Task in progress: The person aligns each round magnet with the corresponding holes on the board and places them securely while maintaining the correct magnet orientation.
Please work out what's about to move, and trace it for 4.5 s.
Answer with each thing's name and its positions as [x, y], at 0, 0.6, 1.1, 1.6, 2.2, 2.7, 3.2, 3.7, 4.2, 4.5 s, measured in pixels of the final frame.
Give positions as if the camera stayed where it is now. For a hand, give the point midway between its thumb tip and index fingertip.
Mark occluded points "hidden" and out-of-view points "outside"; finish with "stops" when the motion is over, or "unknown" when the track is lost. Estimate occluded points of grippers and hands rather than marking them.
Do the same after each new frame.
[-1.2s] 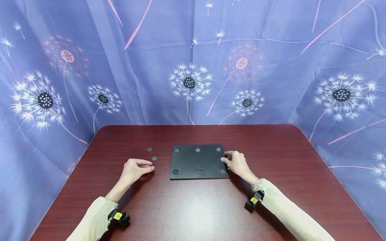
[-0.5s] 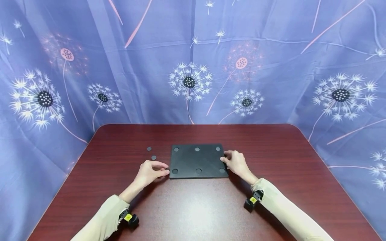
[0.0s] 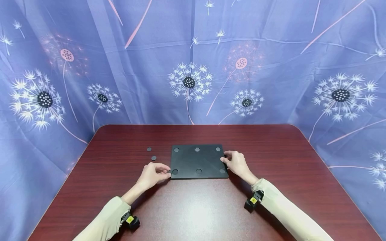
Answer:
left hand: [173, 173] [176, 173] [177, 173] [177, 172] [172, 169] [162, 163] [157, 161] [155, 159] stops

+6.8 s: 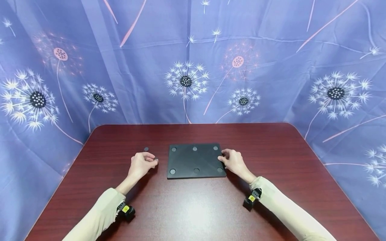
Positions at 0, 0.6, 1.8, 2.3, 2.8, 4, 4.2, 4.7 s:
round dark gray magnet: [156, 159] [166, 162] [175, 163] [178, 165] [177, 165] [182, 165] [183, 165] [186, 166]
left hand: [158, 160] [168, 163] [178, 165] [181, 166] [180, 167] [185, 166] [186, 167] [189, 168]

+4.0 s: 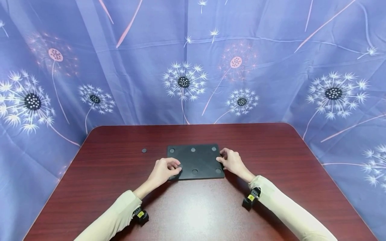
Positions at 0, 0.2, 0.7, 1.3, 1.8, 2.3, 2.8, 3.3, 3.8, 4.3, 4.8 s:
round dark gray magnet: [180, 166] [182, 166] [184, 168] [191, 169] [192, 169] [195, 169] stops
left hand: [183, 168] [184, 168] [188, 170] [194, 170] [195, 171] [198, 170] [199, 170] [198, 172] [198, 171] [182, 161] [160, 152]

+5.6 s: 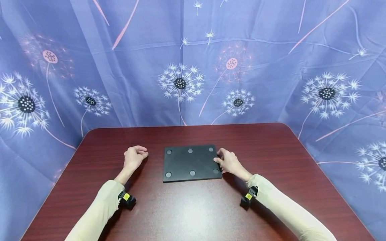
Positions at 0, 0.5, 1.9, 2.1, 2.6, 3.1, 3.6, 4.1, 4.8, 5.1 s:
round dark gray magnet: hidden hidden [141, 152] [141, 152] [141, 151] [140, 151] [140, 152] [141, 152] [147, 155] [148, 157]
left hand: [149, 152] [144, 149] [143, 153] [143, 152] [143, 152] [141, 152] [140, 152] [142, 153] [148, 157] [150, 157]

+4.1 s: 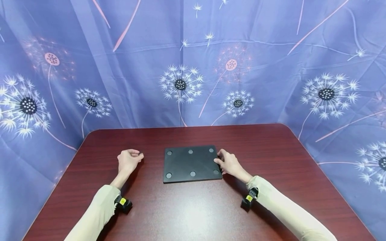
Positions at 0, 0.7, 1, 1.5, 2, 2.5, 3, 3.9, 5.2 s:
round dark gray magnet: [141, 153] [147, 156] [149, 158] [154, 157] [157, 159] [160, 160] [162, 161] [168, 163] [176, 165]
left hand: [143, 154] [149, 157] [150, 158] [156, 159] [158, 160] [163, 161] [165, 162] [171, 164] [180, 166]

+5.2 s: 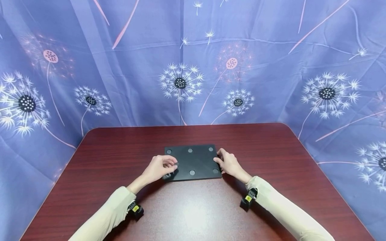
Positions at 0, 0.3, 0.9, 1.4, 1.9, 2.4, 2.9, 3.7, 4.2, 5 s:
round dark gray magnet: [176, 164] [179, 165] [183, 167] [186, 167] [189, 167] [193, 166] [196, 166] [203, 165] [207, 165] [213, 167]
left hand: [179, 165] [182, 167] [186, 169] [189, 169] [192, 169] [196, 168] [199, 168] [206, 166] [211, 165] [216, 168]

